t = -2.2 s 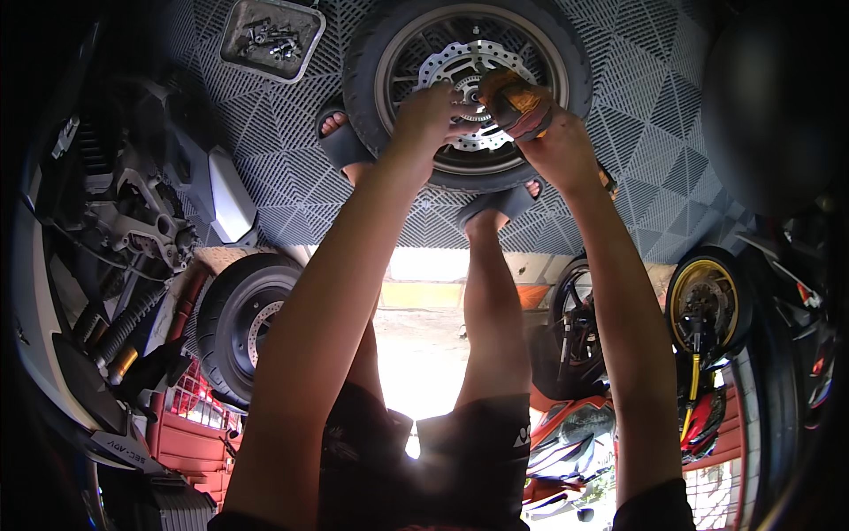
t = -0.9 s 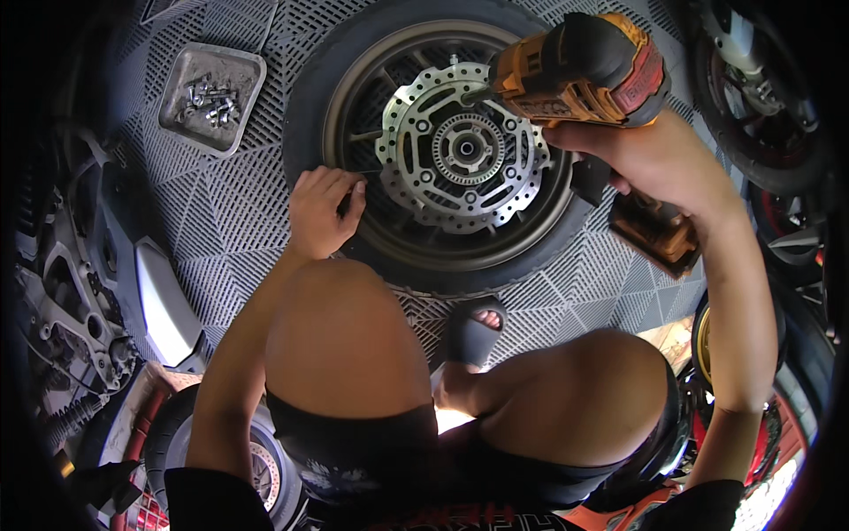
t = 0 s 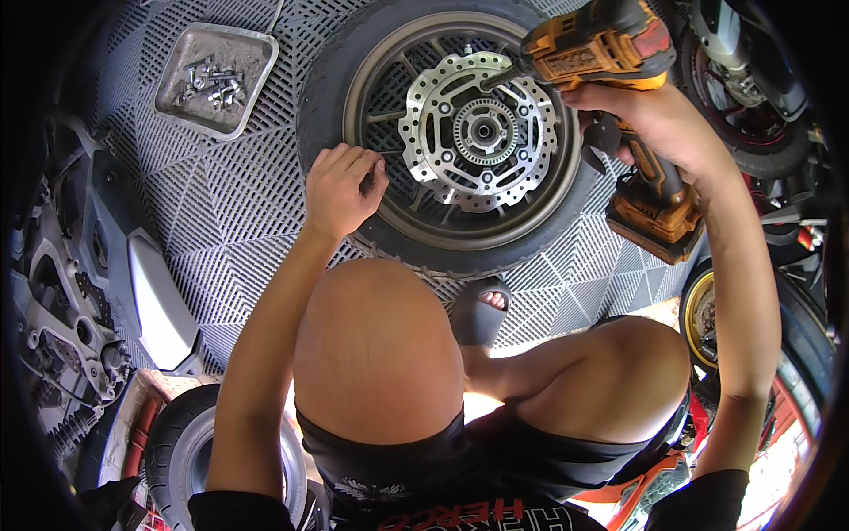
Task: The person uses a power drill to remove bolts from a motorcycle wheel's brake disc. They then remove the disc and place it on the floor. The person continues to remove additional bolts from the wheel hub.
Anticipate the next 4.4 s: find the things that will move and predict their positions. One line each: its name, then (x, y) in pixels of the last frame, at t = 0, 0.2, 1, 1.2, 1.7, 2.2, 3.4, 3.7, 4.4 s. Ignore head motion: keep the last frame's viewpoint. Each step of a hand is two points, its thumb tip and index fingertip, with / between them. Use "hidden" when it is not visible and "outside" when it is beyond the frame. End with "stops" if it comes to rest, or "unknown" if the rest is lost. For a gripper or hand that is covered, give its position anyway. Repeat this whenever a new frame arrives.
orange cordless impact drill: (597, 56) (602, 57) (639, 269) (616, 279) (612, 269) (610, 266) (600, 244) (595, 246) hidden
left hand: (378, 163)/(375, 164) (379, 164)/(376, 164) (470, 83)/(466, 77) (482, 82)/(481, 73) (480, 89)/(477, 81) (466, 84)/(465, 79) (460, 83)/(451, 68) (456, 89)/(455, 81) (448, 117)/(457, 85)
right hand: (578, 99)/(568, 89) (594, 104)/(584, 99) (621, 279)/(621, 275) (598, 284)/(597, 282) (596, 282)/(592, 278) (596, 274)/(601, 261) (587, 258)/(592, 257) (583, 258)/(585, 261) (575, 238)/(573, 237)

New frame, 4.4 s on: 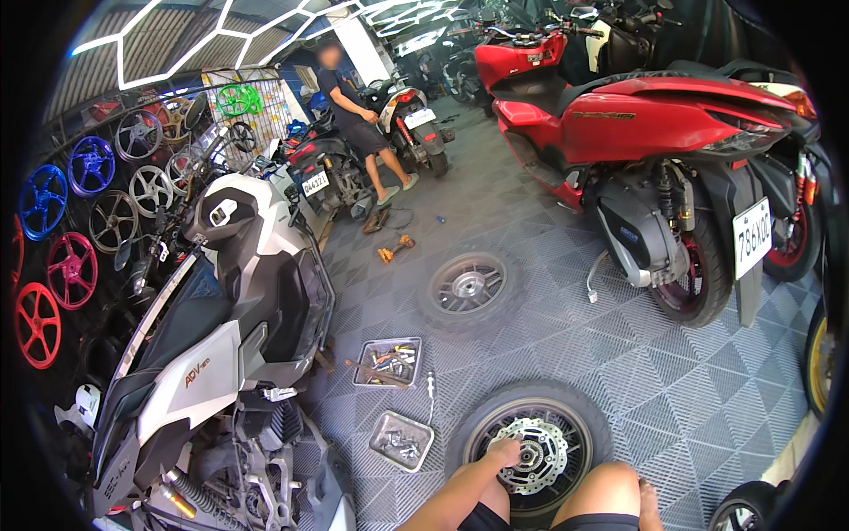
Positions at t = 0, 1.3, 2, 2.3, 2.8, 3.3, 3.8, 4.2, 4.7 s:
orange cordless impact drill: hidden (651, 474) (655, 482) (659, 431) (531, 416) (519, 425) (530, 421) (530, 412) (528, 420)
left hand: (513, 457)/(517, 440) (509, 456)/(516, 447) (496, 443)/(500, 441) (486, 476)/(480, 478) (496, 481)/(490, 483) stops
right hand: (629, 486)/(636, 486) (636, 485)/(648, 490) (644, 494)/(649, 492) (645, 453)/(643, 451) (531, 436)/(535, 430) (518, 439)/(520, 426) (528, 441)/(527, 427) stops

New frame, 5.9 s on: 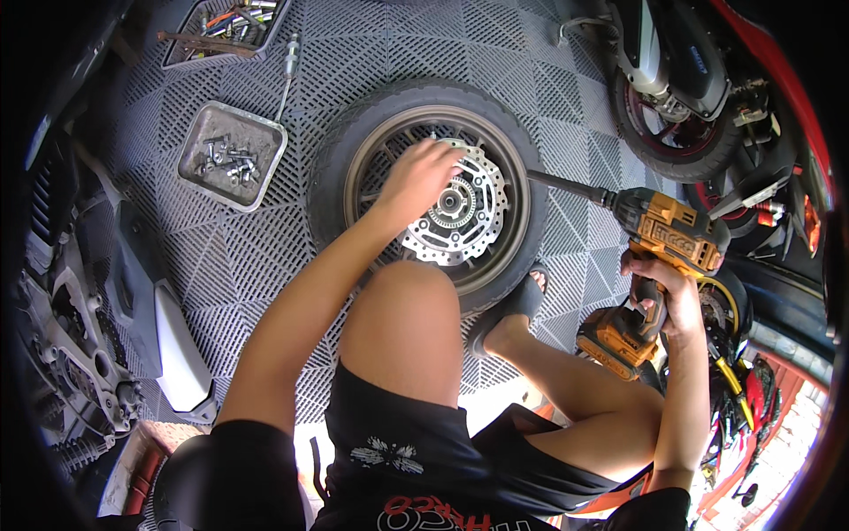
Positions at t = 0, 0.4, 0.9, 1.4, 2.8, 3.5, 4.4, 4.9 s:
orange cordless impact drill: (667, 236) (680, 253) (680, 243) (679, 242) (664, 247) (668, 258) (644, 246) (622, 231)
metal tray of bolts: (231, 155) (231, 155) (231, 155) (240, 149) (235, 188) (249, 182) (235, 192) (235, 198)
silver brake disc bolt: (455, 162) (455, 143) (286, 210) hidden hidden hidden hidden hidden
left hand: (454, 171)/(457, 156) (451, 158)/(452, 147) (292, 208)/(292, 203) (261, 188)/(280, 202) (267, 228)/(239, 238) (271, 209)/(253, 223) (233, 196)/(223, 207) (251, 259)/(250, 263)
right hand: (644, 268)/(637, 252) (658, 278)/(652, 263) (661, 274)/(649, 259) (656, 274)/(648, 256) (645, 279)/(637, 263) (648, 288)/(641, 269) (634, 279)/(630, 264) (611, 271)/(613, 262)

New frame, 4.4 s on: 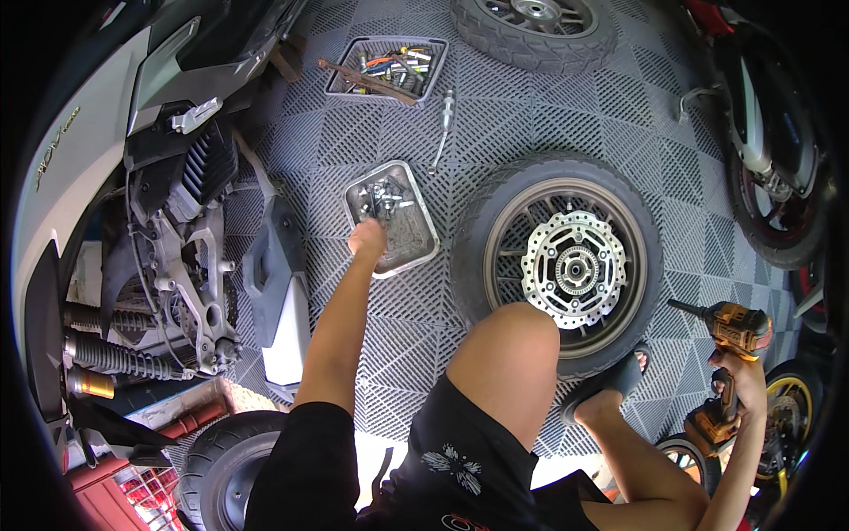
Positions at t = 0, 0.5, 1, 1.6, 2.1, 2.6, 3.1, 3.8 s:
orange cordless impact drill: (736, 331) (719, 313) (702, 286) (680, 260) (655, 256) (665, 271) (678, 296) (687, 305)
silver brake disc bolt: hidden hidden (450, 96) outside hidden (388, 110) hidden hidden
left hand: (383, 221)/(371, 229) (388, 280)/(385, 284) (451, 111)/(451, 106) outside unknown
right hand: (721, 362)/(721, 348) (703, 353)/(707, 345) (697, 329)/(703, 317) (682, 304)/(690, 296) (664, 302)/(668, 284) (672, 314)/(682, 296) (683, 338)/(690, 313) (690, 342)/(694, 334)

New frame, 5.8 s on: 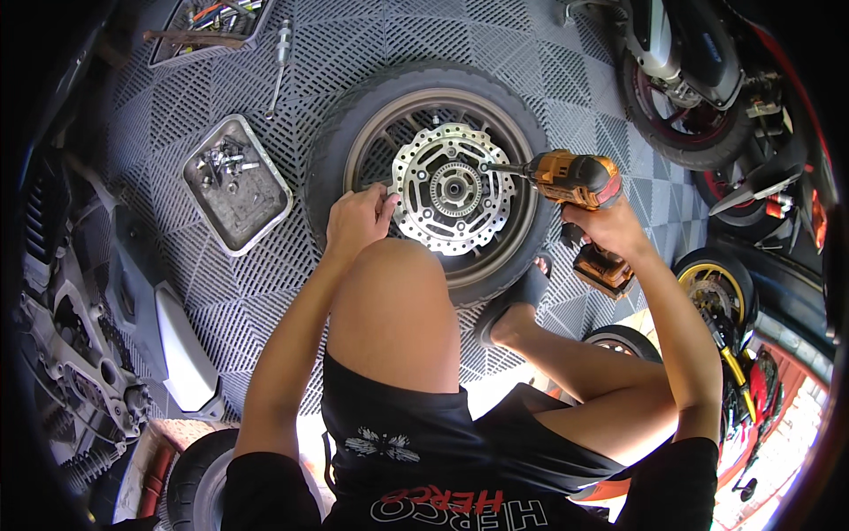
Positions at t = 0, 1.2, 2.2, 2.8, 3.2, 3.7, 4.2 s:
orange cordless impact drill: (577, 182) (565, 167) (560, 163) (612, 186) (633, 194) (643, 200) (579, 223)
silver brake disc bolt: (486, 167) (486, 167) (486, 167) (489, 158) (497, 151) (257, 175) hidden
left hand: (396, 198)/(384, 195) (396, 200)/(386, 197) (392, 198)/(377, 199) (470, 159)/(476, 147) (496, 141)/(498, 146) (261, 169)/(260, 169) (336, 183)/(325, 186)
right hand: (567, 214)/(564, 189) (551, 189)/(549, 170) (540, 201)/(540, 186) (585, 218)/(579, 212) (609, 220)/(599, 211) (615, 234)/(597, 237) (563, 259)/(557, 245)

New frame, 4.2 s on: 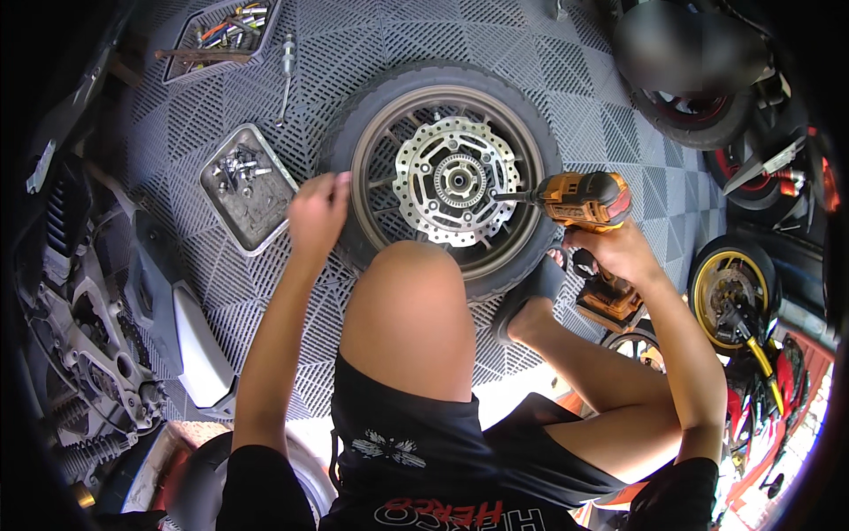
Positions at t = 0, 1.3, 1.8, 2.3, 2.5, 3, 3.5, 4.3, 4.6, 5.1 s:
orange cordless impact drill: (585, 202) (560, 200) (570, 199) (626, 201) (639, 197) (658, 198) (659, 197) (653, 193) (650, 192) (605, 188)
silver brake disc bolt: (492, 194) (492, 194) (492, 194) (496, 190) (504, 183) hidden hidden (509, 189) (506, 164) (240, 224)
left hand: (343, 179)/(334, 183) (402, 182)/(396, 186) (416, 171)/(403, 165) (493, 199)/(494, 186) (491, 191)/(500, 184) (490, 192)/(485, 184) (488, 195)/(481, 197) (492, 201)/(507, 190) (502, 167)/(486, 162) (249, 216)/(242, 219)
right hand: (571, 240)/(565, 226) (551, 227)/(549, 199) (556, 232)/(557, 212) (606, 234)/(599, 226) (618, 227)/(611, 218) (635, 228)/(628, 213) (638, 228)/(630, 216) (633, 228)/(627, 217) (632, 226)/(626, 217) (596, 233)/(590, 224)

